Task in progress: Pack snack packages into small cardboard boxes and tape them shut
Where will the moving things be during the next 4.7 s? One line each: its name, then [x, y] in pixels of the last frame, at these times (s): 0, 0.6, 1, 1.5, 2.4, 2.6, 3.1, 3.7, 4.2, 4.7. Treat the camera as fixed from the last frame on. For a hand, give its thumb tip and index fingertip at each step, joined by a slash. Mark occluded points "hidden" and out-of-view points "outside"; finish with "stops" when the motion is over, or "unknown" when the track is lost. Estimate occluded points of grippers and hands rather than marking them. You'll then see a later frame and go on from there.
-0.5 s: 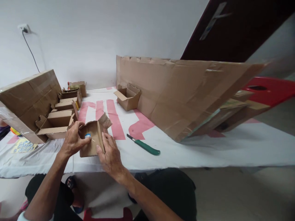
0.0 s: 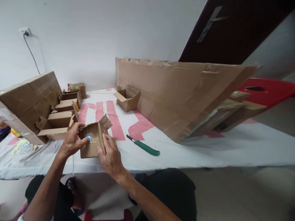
left hand: [88, 137]/[86, 128] [87, 137]/[87, 127] [89, 140]/[90, 134] [91, 138]/[90, 137] [89, 138]/[87, 139] [88, 139]/[88, 139] [88, 138]/[87, 139] [90, 138]/[91, 140] stops

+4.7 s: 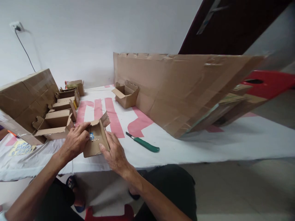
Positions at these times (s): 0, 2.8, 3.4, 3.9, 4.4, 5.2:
small cardboard box with blue sticker: [94, 137] hidden [88, 139] stops
left hand: [87, 135]/[88, 139] [25, 158]/[31, 153] [71, 144]/[72, 140] [84, 142]/[81, 139] [84, 141]/[82, 139] [86, 142]/[86, 137]

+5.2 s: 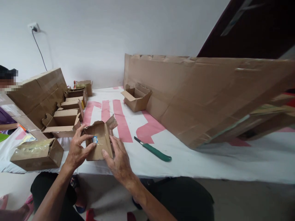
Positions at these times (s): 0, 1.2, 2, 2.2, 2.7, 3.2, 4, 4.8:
small cardboard box with blue sticker: [98, 140] [98, 142] [99, 142] [99, 142] [107, 142] [107, 141] [107, 139] [102, 136]
left hand: [94, 142]/[94, 137] [94, 143]/[96, 140] [95, 143]/[95, 139] [95, 144]/[93, 136] [108, 148]/[102, 132] [110, 148]/[103, 132] [106, 143]/[105, 134] [102, 138]/[103, 134]
right hand: [105, 149]/[108, 135] [105, 150]/[108, 136] [106, 150]/[109, 136] [107, 150]/[110, 135] [110, 142]/[107, 142] [111, 142]/[106, 141] [114, 139]/[112, 126] [109, 141]/[110, 123]

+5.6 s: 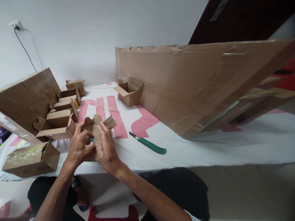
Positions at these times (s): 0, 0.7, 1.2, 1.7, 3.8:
small cardboard box with blue sticker: [94, 138] [93, 139] [94, 139] [98, 145] [88, 133]
small open cardboard box: [130, 93] [130, 93] [130, 93] [130, 93] [133, 100]
left hand: [91, 141]/[93, 137] [90, 140]/[94, 138] [90, 141]/[93, 143] [94, 144]/[92, 143] [91, 149]/[96, 152]
right hand: [100, 144]/[96, 125] [101, 146]/[99, 126] [102, 144]/[99, 124] [98, 153]/[108, 130] [147, 108]/[148, 110]

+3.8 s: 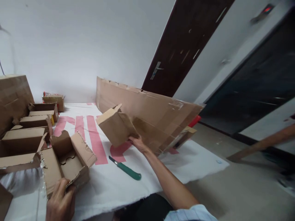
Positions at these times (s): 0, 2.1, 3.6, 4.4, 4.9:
small cardboard box with blue sticker: [67, 163] [85, 172] hidden [112, 125] [112, 125]
small open cardboard box: [115, 126] [99, 115] stops
taped cardboard box containing a snack: [5, 201] [5, 201] [5, 201] [28, 201] [58, 183]
left hand: [68, 188]/[74, 191] outside/[98, 209] [6, 218]/[5, 202] outside [29, 188]/[33, 180]
right hand: [125, 134]/[126, 136] [84, 202]/[85, 180] unknown

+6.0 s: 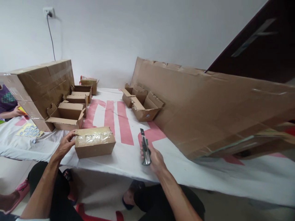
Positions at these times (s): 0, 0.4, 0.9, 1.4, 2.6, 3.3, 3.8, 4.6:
taped cardboard box containing a snack: [94, 142] [94, 142] [95, 144] [97, 143] [94, 142] [91, 139] [97, 141] [105, 144]
green utility knife: [145, 148] [105, 135] [94, 132] [93, 131] [139, 119] [150, 152] stops
left hand: [81, 139]/[82, 135] [81, 143]/[82, 135] [81, 144]/[83, 135] [81, 144]/[82, 134] [80, 143]/[81, 135] [82, 144]/[81, 127] [86, 136]/[86, 129] [87, 134]/[83, 127]
right hand: [145, 143]/[143, 147] [108, 140]/[106, 139] [99, 133]/[97, 134] [96, 131]/[95, 132] [140, 122]/[138, 123] [103, 148]/[102, 141] [106, 147]/[103, 150] [113, 141]/[113, 140]

